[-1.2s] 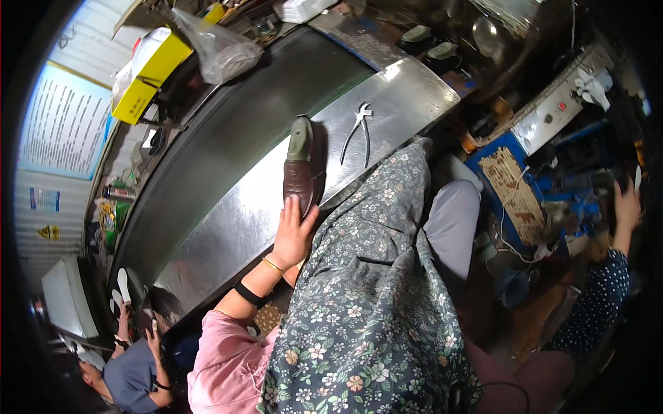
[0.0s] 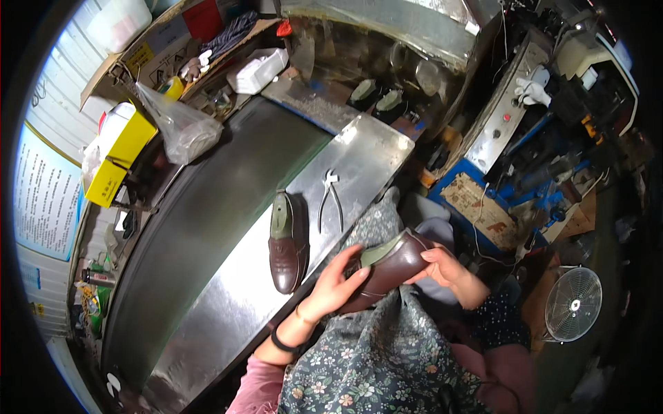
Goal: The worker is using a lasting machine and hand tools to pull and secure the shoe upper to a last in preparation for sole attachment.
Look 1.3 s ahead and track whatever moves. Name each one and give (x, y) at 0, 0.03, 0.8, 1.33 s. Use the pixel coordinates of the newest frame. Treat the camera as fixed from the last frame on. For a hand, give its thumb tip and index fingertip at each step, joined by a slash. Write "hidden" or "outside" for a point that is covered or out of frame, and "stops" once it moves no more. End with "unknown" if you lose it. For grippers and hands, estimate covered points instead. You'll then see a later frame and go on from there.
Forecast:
brown leather shoe on green last: (284, 243) (284, 243) (289, 240) (561, 155)
left hand: (359, 266)/(356, 252) (352, 265)/(347, 249) (291, 234)/(276, 223) (339, 267)/(337, 251)
right hand: (420, 252)/(400, 246) (425, 247)/(404, 242) (311, 256)/(307, 237) (542, 184)/(557, 164)

